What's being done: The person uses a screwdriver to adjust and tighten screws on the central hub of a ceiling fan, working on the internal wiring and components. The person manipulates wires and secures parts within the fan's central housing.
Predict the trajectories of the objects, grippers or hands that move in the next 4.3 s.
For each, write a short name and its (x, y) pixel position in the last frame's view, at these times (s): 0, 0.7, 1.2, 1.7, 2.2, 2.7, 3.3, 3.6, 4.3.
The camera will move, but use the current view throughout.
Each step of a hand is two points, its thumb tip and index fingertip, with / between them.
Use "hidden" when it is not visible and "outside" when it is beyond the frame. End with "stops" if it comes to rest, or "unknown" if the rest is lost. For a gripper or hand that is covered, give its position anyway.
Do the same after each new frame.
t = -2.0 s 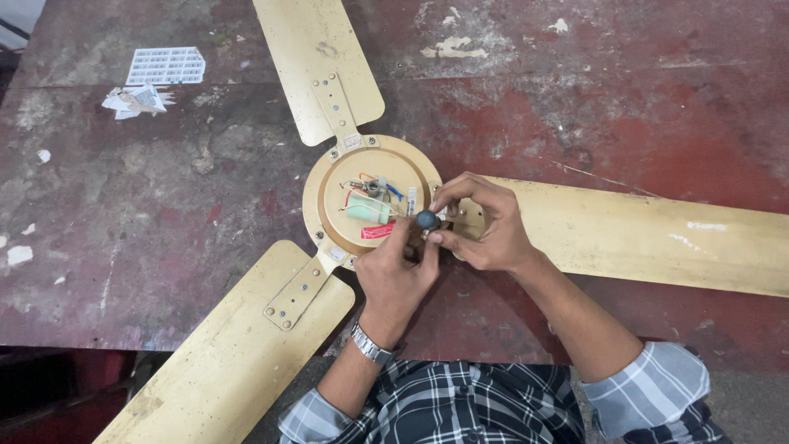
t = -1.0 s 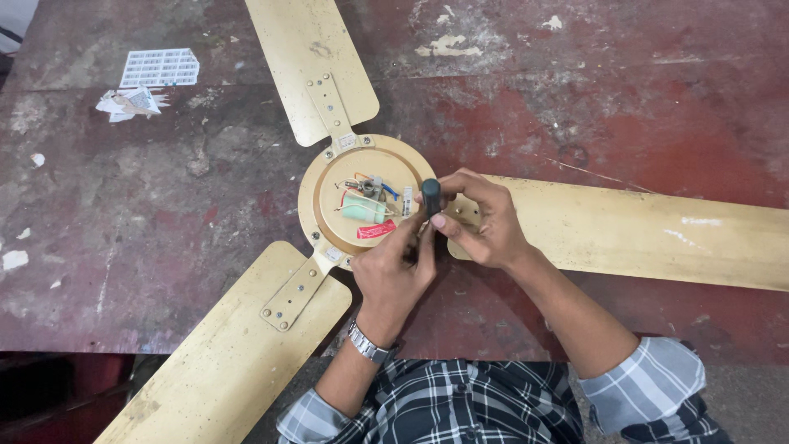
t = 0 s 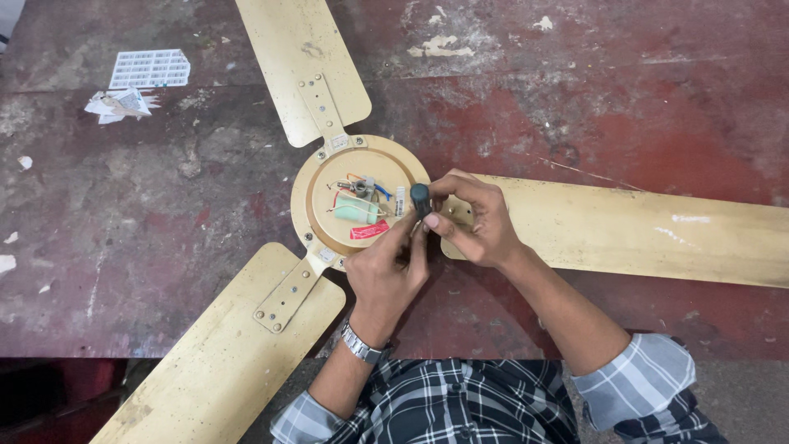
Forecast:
screwdriver with dark green handle: (422, 203) (435, 206) (427, 207) (438, 208) (428, 206) (425, 210) (422, 203) (423, 200) (437, 207)
left hand: (421, 226)/(414, 206) (423, 227)/(417, 211) (425, 227)/(415, 212) (423, 229)/(417, 213) (424, 229)/(416, 214) (422, 228)/(415, 212) (419, 230)/(411, 212) (420, 230)/(410, 204) (421, 230)/(409, 223)
right hand: (426, 220)/(425, 198) (420, 227)/(428, 197) (422, 225)/(428, 194) (419, 228)/(429, 195) (425, 221)/(435, 194) (429, 221)/(433, 196) (418, 225)/(423, 194) (424, 216)/(428, 186) (411, 227)/(426, 193)

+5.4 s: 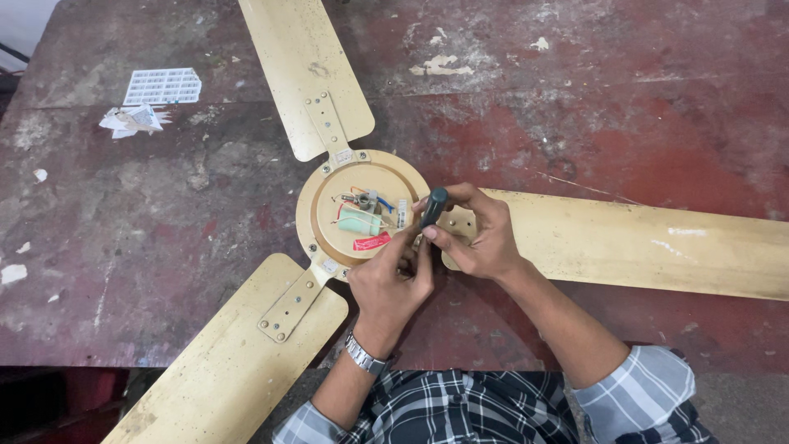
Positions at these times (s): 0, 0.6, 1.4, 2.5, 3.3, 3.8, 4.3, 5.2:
right hand: (429, 227)/(432, 202) (423, 233)/(435, 205) (432, 222)/(431, 194) (433, 219)/(439, 187) (425, 230)/(431, 206) (425, 231)/(431, 207) (425, 233)/(435, 214) (427, 234)/(440, 211)

